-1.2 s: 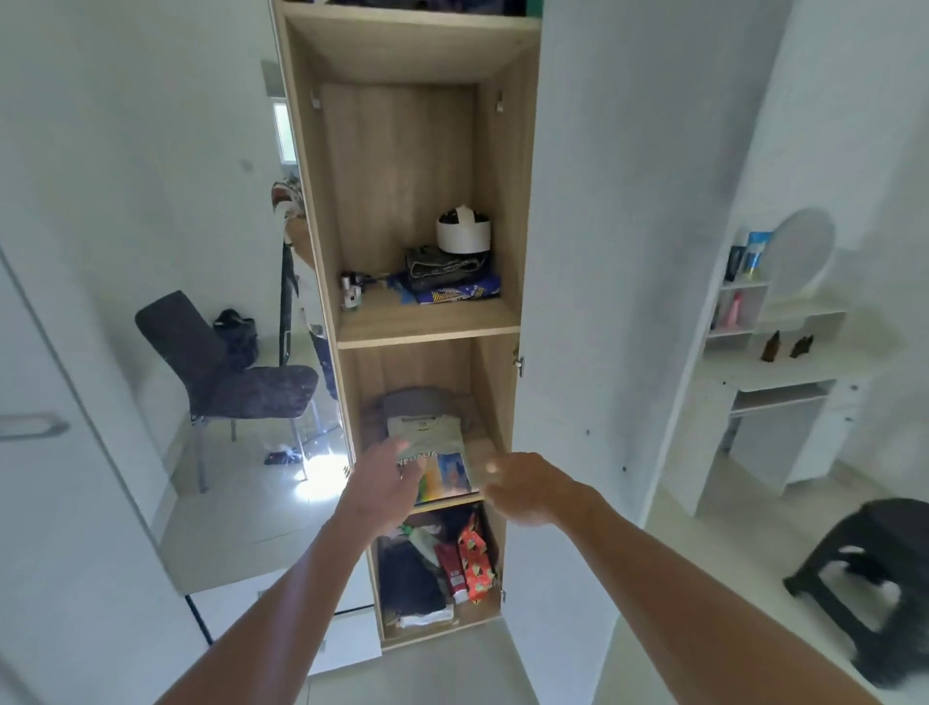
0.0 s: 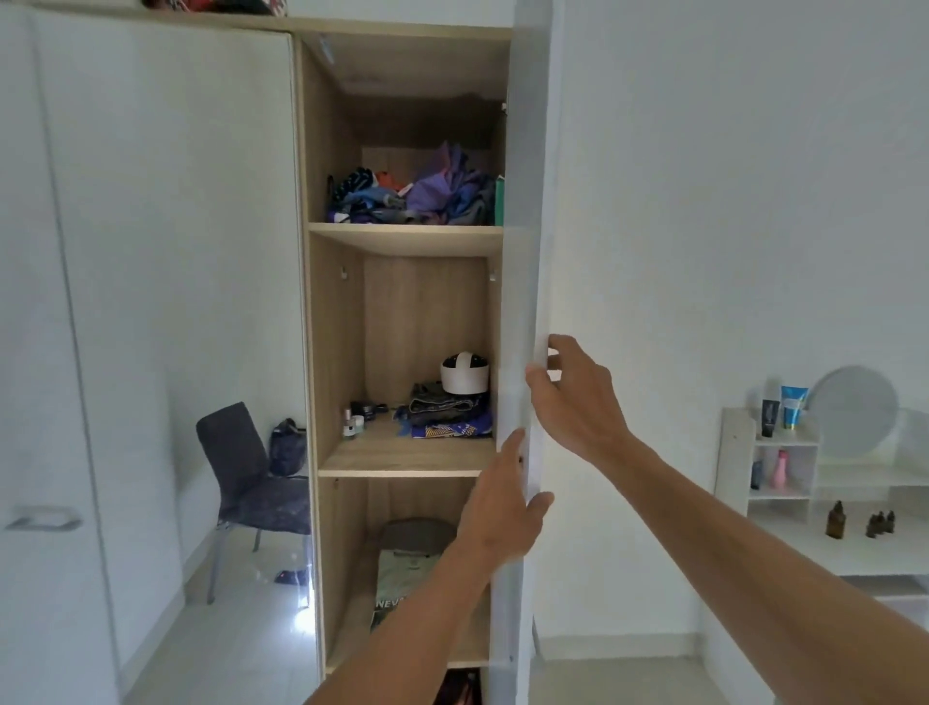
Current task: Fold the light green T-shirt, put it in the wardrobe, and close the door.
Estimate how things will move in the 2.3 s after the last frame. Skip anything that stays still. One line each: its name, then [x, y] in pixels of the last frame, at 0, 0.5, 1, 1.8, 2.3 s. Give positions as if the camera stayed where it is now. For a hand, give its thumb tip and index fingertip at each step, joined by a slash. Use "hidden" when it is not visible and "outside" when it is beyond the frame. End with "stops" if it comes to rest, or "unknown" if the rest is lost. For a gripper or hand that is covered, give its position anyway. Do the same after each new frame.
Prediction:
white wardrobe door: [525, 385] [417, 348] [393, 325] [416, 301] [416, 299]
left hand: [553, 489]/[524, 428] [364, 457]/[354, 413] [320, 407]/[312, 340] [348, 335]/[330, 301] [350, 341]/[332, 307]
right hand: [535, 360]/[543, 338] [356, 338]/[362, 298] [350, 324]/[355, 288] [375, 292]/[387, 264] [374, 309]/[384, 279]

